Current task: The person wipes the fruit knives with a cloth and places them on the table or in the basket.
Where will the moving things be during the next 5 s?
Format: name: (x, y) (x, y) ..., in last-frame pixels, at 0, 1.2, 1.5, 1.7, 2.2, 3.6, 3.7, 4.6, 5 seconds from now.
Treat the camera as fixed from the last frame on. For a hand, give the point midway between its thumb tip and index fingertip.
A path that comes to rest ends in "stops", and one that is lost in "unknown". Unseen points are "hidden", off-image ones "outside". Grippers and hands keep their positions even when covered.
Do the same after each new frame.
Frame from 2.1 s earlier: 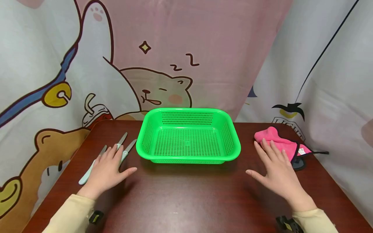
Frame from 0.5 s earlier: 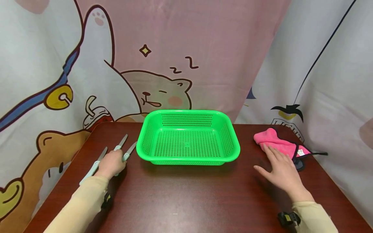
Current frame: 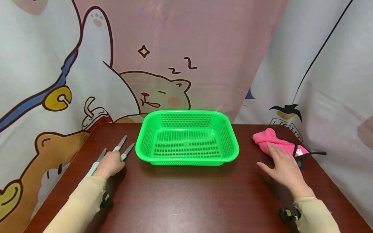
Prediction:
fruit knife with pale mint handle: (124, 156) (119, 145) (121, 140) (125, 139) (140, 138) (173, 142) (173, 142) (186, 139) (189, 139)
pink cloth with black trim: (279, 143) (279, 143) (279, 143) (279, 143) (271, 143) (271, 146) (272, 145) (262, 128) (241, 137)
left hand: (123, 165) (119, 151) (120, 145) (125, 144) (141, 142) (176, 148) (177, 148) (191, 146) (195, 145)
right hand: (266, 153) (272, 141) (272, 140) (271, 141) (269, 144) (274, 139) (276, 136) (259, 124) (238, 136)

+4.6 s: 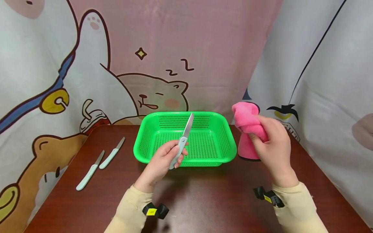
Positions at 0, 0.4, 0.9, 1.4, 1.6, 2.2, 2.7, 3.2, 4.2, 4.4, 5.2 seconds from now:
fruit knife with pale mint handle: (183, 140) (186, 140) (188, 143) (187, 158) (187, 159) (202, 132) (193, 152) (194, 151) (184, 144) (185, 143) (184, 151)
pink cloth with black trim: (249, 129) (226, 139) (208, 148) (204, 152) (203, 153) (202, 157) (206, 149) (212, 141) (214, 144) (210, 148) (200, 154)
left hand: (189, 147) (192, 146) (194, 151) (195, 156) (196, 156) (197, 158) (198, 159) (197, 159) (188, 152) (188, 152) (190, 153)
right hand: (255, 125) (234, 137) (215, 149) (209, 149) (207, 151) (204, 150) (208, 141) (218, 132) (220, 136) (216, 140) (203, 147)

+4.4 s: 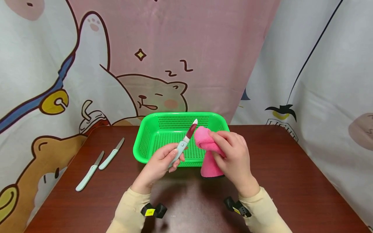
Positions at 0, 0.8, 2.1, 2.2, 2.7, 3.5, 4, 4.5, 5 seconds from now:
fruit knife with pale mint handle: (184, 143) (183, 151) (187, 149) (188, 149) (185, 148) (184, 150) (182, 159) (187, 154) (191, 155)
pink cloth with black trim: (209, 148) (200, 154) (211, 141) (212, 141) (215, 144) (200, 156) (197, 157) (202, 154) (214, 147)
left hand: (187, 151) (190, 153) (190, 158) (191, 158) (188, 155) (190, 153) (191, 156) (192, 158) (193, 160)
right hand: (215, 140) (202, 147) (218, 133) (220, 133) (222, 136) (203, 148) (199, 151) (206, 147) (220, 139)

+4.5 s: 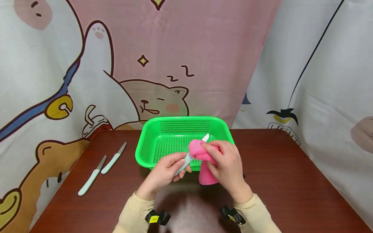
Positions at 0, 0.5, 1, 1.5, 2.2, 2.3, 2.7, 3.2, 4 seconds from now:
fruit knife with pale mint handle: (189, 157) (193, 158) (187, 152) (174, 142) (175, 139) (177, 140) (180, 141) (204, 140) (191, 148)
pink cloth with black trim: (204, 157) (215, 150) (225, 147) (225, 147) (222, 148) (221, 148) (216, 150) (201, 158) (211, 150)
left hand: (194, 162) (195, 163) (189, 159) (178, 147) (176, 144) (177, 143) (180, 142) (188, 151) (191, 149)
right hand: (207, 150) (222, 143) (233, 138) (233, 138) (228, 140) (227, 140) (221, 143) (206, 152) (218, 144)

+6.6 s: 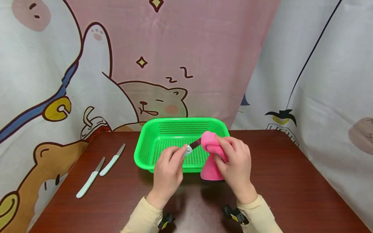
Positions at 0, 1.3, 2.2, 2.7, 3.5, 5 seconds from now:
fruit knife with pale mint handle: (189, 150) (185, 148) (203, 141) (190, 151) (188, 150) (186, 142)
pink cloth with black trim: (212, 152) (215, 153) (201, 161) (209, 156) (226, 149) (245, 146)
right hand: (219, 144) (223, 145) (207, 153) (215, 148) (235, 139) (258, 132)

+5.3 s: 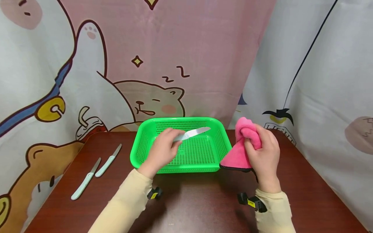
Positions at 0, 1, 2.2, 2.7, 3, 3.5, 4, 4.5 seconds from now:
fruit knife with pale mint handle: (184, 137) (180, 121) (178, 141) (177, 146) stops
left hand: (187, 137) (183, 122) (180, 142) (181, 141) (185, 136) (186, 124) (168, 129) (139, 138)

